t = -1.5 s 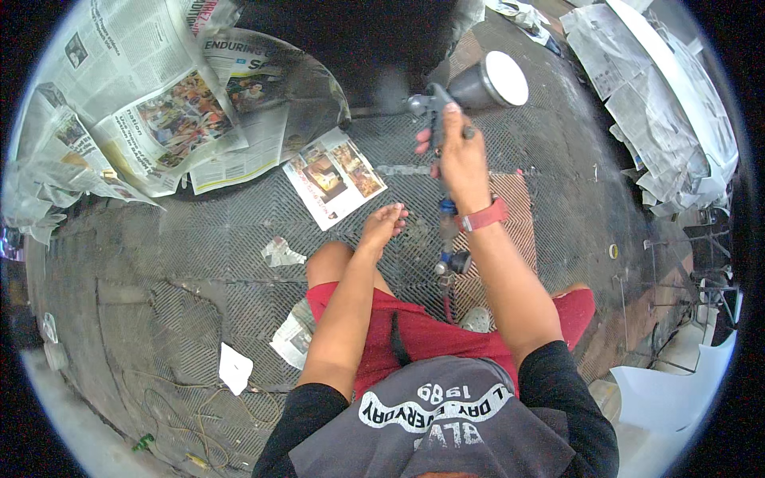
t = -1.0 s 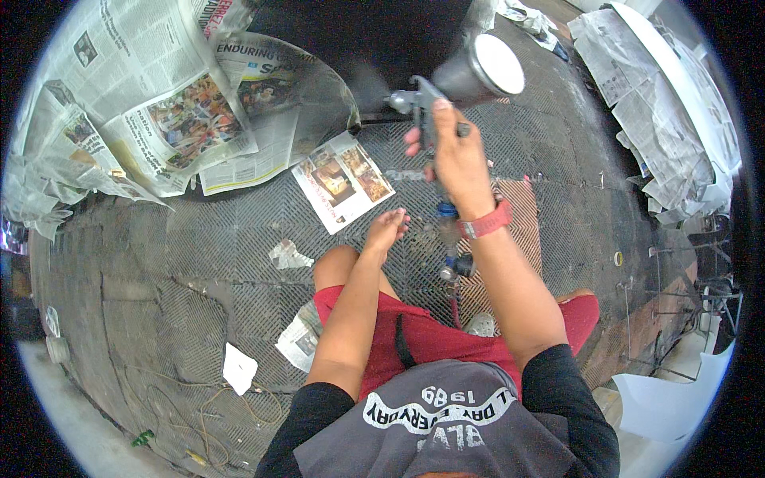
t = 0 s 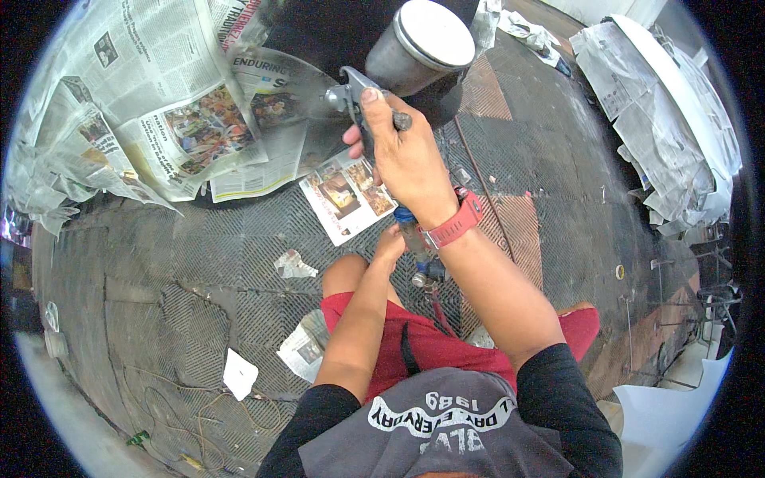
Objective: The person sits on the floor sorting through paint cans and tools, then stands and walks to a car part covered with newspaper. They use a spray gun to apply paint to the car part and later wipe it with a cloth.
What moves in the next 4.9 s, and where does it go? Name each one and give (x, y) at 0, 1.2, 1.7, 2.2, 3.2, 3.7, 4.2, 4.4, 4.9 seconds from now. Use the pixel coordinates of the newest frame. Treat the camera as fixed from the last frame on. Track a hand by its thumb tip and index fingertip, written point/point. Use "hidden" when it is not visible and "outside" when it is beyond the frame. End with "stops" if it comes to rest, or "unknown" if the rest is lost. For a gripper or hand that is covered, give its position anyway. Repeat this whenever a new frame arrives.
metal spray gun with white-lidded cup and air hose: (378, 87) (379, 57) (444, 39) (567, 67) (563, 45) outside outside (582, 15) outside
right hand: (368, 91)/(351, 107) (370, 57)/(354, 75) (449, 31)/(413, 54) (579, 61)/(542, 73) (578, 36)/(537, 49) outside outside outside/(560, 7) outside

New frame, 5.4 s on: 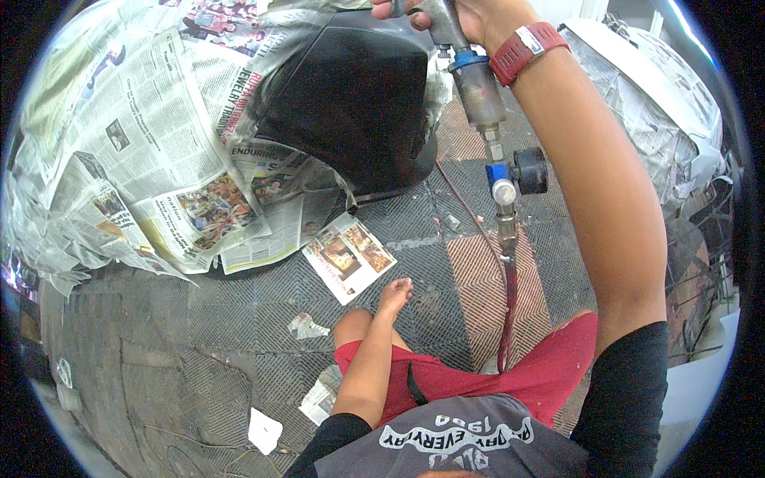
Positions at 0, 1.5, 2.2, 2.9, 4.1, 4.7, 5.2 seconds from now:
metal spray gun with white-lidded cup and air hose: (447, 22) (480, 147) (490, 169) (431, 217) (459, 187) (456, 186) (474, 161)
left hand: (410, 278)/(410, 281) (396, 286)/(397, 287) (395, 319)/(389, 305) (517, 317)/(459, 279) (489, 315)/(444, 285) (487, 309)/(452, 285) (493, 310)/(454, 289)
right hand: outside (487, 130)/(463, 146) (483, 177)/(481, 174) (434, 223)/(419, 222) (460, 189)/(445, 192) (458, 188)/(444, 197) (482, 150)/(472, 166)

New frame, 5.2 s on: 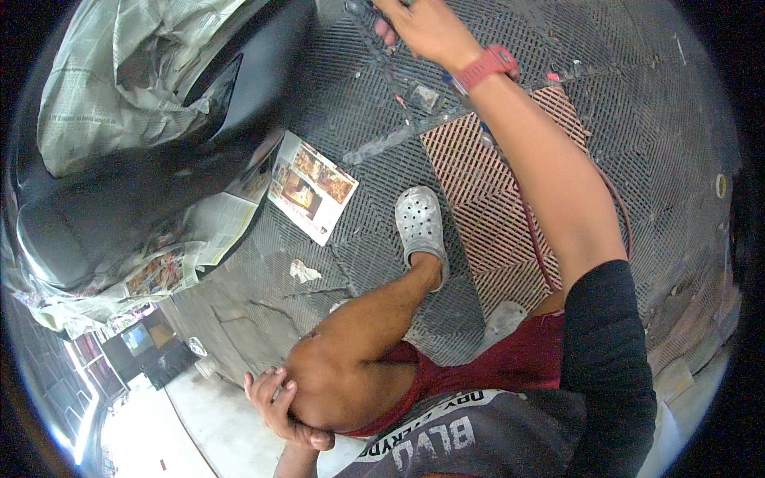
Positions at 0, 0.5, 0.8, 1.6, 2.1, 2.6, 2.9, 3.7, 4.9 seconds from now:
metal spray gun with white-lidded cup and air hose: (371, 14) (329, 136) (346, 26) (304, 27) (304, 19) (281, 18) (237, 96) outside outside
left hand: (324, 432)/(291, 385) (349, 435)/(309, 387) (351, 432)/(311, 385) (356, 427)/(315, 381) (360, 428)/(319, 381) (361, 429)/(322, 382) (363, 426)/(324, 381) (351, 422)/(316, 377) (332, 411)/(299, 357)
right hand: outside/(379, 20) (327, 157)/(336, 163) (341, 29)/(362, 61) (294, 31)/(329, 59) (299, 15)/(331, 44) (268, 10)/(311, 41) (226, 93)/(273, 128) outside outside

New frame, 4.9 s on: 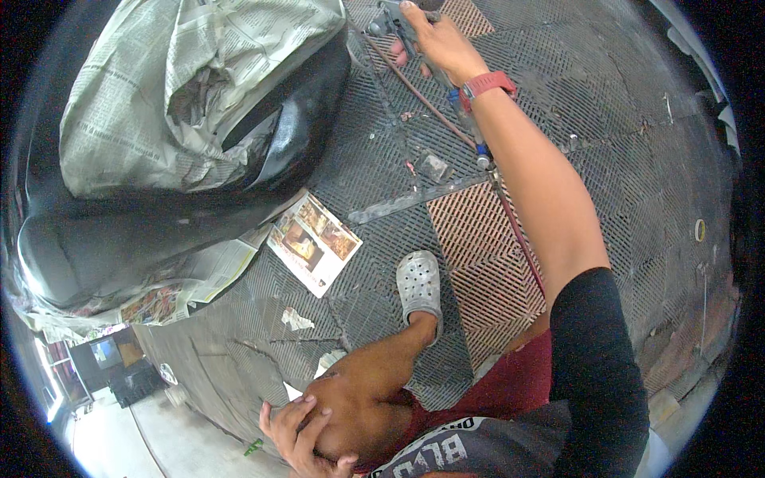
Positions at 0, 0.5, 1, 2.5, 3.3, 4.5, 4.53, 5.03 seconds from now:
metal spray gun with white-lidded cup and air hose: (399, 17) (421, 63) (405, 30) (412, 91) (417, 98) hidden hidden hidden
left hand: (360, 455)/(323, 408) (391, 393)/(365, 342) (418, 247)/(413, 206) (308, 342)/(295, 310) (383, 252)/(370, 218) outside outside unknown
right hand: (400, 5)/(395, 33) (417, 64)/(412, 79) (411, 24)/(401, 56) (416, 107)/(402, 104) (410, 123)/(401, 99) unknown

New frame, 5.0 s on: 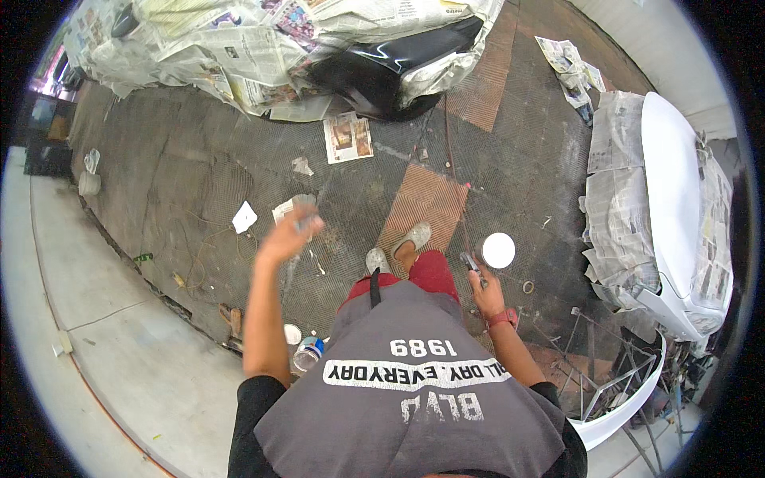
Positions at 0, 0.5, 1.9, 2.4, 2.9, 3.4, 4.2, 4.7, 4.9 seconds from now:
metal spray gun with white-lidded cup and air hose: (482, 259) (482, 270) (496, 231) (399, 234) (331, 213) (313, 187) (303, 177) stops
left hand: (316, 227)/(309, 214) outside unknown
right hand: (471, 273)/(475, 260) (473, 286)/(475, 272) (484, 246)/(483, 226) (406, 252)/(398, 231) (340, 233)/(335, 213) (322, 204)/(324, 191) (310, 188)/(315, 176) (294, 232)/(307, 220) (294, 229)/(310, 223)

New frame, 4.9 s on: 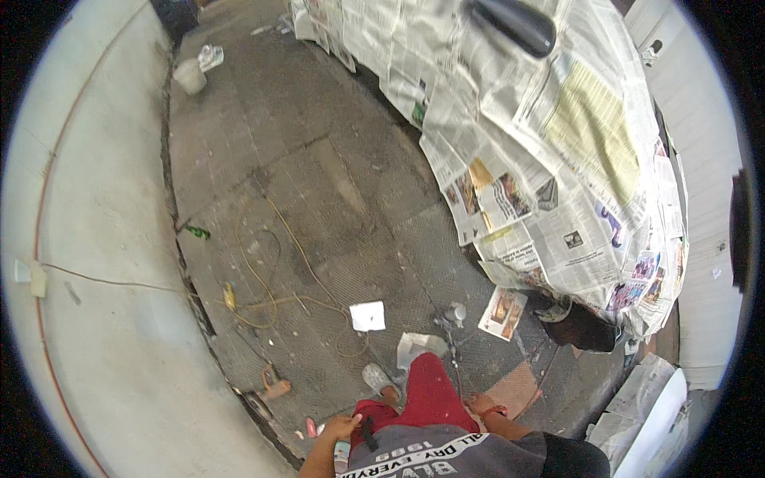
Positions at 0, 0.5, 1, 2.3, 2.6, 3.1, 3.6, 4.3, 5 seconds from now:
roll of masking tape: hidden hidden hidden outside outside outside outside (310, 40) (363, 120)
left hand: (357, 415)/(353, 418) (275, 312)/(272, 316) (231, 91)/(224, 88) outside outside outside outside (318, 30)/(324, 40) (417, 125)/(417, 127)
right hand: (457, 403)/(465, 400) (449, 303)/(457, 305) (409, 117)/(417, 118) unknown

